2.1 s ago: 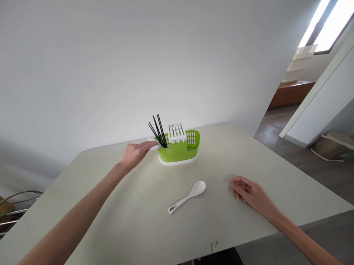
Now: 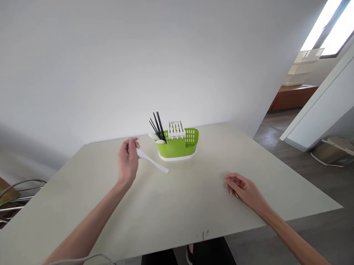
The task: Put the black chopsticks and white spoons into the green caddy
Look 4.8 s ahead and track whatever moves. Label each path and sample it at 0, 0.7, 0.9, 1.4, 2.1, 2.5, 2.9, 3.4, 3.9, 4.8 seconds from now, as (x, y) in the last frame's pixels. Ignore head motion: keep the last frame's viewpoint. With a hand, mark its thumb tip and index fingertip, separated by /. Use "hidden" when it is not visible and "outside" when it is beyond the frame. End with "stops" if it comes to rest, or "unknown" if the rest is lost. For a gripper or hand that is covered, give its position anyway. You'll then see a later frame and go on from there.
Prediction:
green utensil caddy: (177, 144) (177, 144) (177, 144) (177, 144) (177, 144) (177, 144) (177, 144) (176, 145) (179, 144) (189, 141)
white spoon: (150, 160) (154, 133) (156, 135) (157, 137) (156, 141) stops
left hand: (133, 140)/(138, 144) (136, 120)/(143, 119) (146, 122)/(151, 122) (157, 133)/(157, 132) (156, 143)/(158, 141) (145, 153)/(144, 150) (133, 156)/(135, 159) (137, 159)/(139, 161) (134, 162)/(137, 164) (125, 168)/(128, 170)
right hand: (226, 178)/(225, 180) (226, 178)/(224, 180) (226, 178)/(224, 181) (226, 178)/(224, 181) (225, 179)/(224, 181) (225, 179)/(224, 181) (206, 165)/(203, 155) (185, 162)/(186, 147) (188, 159)/(190, 146) (197, 153)/(202, 140)

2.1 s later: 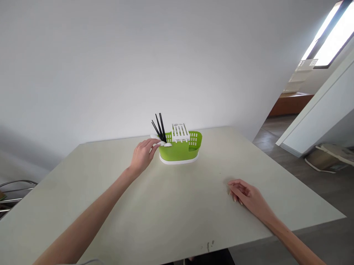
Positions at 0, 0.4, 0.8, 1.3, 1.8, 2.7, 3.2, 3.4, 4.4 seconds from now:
green utensil caddy: (180, 147) (180, 147) (180, 147) (179, 148) (182, 147) (191, 143) stops
left hand: (159, 145)/(162, 143) (148, 155)/(146, 152) (134, 158)/(136, 161) (139, 161)/(140, 163) (135, 164)/(137, 166) (125, 170)/(128, 172) (123, 171)/(127, 173) (122, 172)/(127, 174) (123, 173)/(127, 176)
right hand: (230, 185)/(228, 187) (230, 185)/(228, 186) (211, 169)/(207, 159) (188, 166)/(190, 150) (191, 162)/(194, 149) (199, 156)/(205, 143) (195, 172)/(200, 164) stops

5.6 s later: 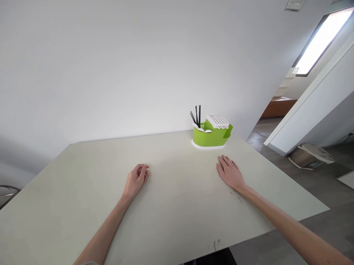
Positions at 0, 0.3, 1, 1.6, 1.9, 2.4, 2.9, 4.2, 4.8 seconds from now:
green utensil caddy: (212, 134) (212, 134) (211, 135) (212, 135) (211, 135) (209, 137) (208, 138) (210, 143) (210, 143)
left hand: (147, 165)/(149, 169) (148, 165)/(149, 170) (150, 167)/(150, 172) (151, 166)/(151, 172) (153, 166)/(153, 171) (158, 163)/(158, 169) (165, 160)/(164, 166) (178, 153)/(176, 159) (171, 136)/(169, 145)
right hand: (218, 164)/(219, 157) (220, 156)/(225, 146) (220, 145)/(224, 137) (220, 148)/(223, 138) (219, 149)/(222, 138) (218, 152)/(221, 139) (219, 155)/(220, 140) (239, 162)/(239, 146) (234, 164)/(229, 155)

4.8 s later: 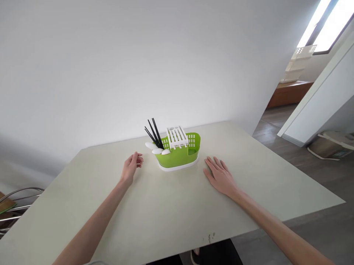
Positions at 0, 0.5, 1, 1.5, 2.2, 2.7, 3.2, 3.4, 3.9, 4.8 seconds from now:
bunch of black chopsticks: (155, 135) (158, 132) (159, 132) (159, 132) (146, 130) (144, 137) (110, 149) (97, 154) (93, 202) (88, 219)
left hand: (138, 151)/(142, 156) (152, 128)/(149, 133) (160, 126)/(156, 130) (160, 127)/(158, 130) (142, 116)/(142, 121) (137, 120)/(142, 127) unknown

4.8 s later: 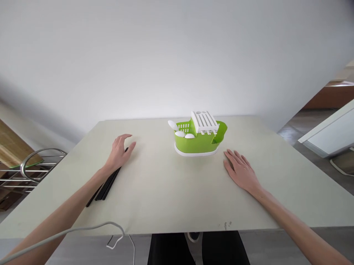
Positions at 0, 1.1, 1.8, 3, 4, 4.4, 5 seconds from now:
white spoon: (173, 125) hidden (185, 122) (162, 109) (121, 174) (122, 172) (125, 168)
white spoon: (180, 134) hidden (187, 122) (163, 100) (135, 171) (134, 172) (131, 171)
white spoon: (190, 136) (185, 123) (190, 121) (165, 96) (140, 164) stops
left hand: (136, 143)/(134, 136) (186, 123)/(184, 126) (188, 112)/(181, 118) (147, 78)/(149, 93) (146, 148)/(137, 156) (150, 145)/(139, 152) (183, 116)/(180, 112)

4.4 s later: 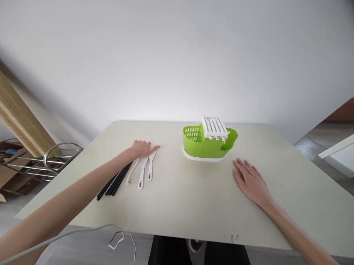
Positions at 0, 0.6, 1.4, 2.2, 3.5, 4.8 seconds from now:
green utensil caddy: (208, 144) (208, 144) (168, 127) (141, 127) stops
left hand: (159, 147)/(148, 152) (195, 121)/(191, 116) (166, 118)/(169, 109) (140, 140)/(140, 124) (98, 179)/(93, 195) (99, 179)/(95, 193)

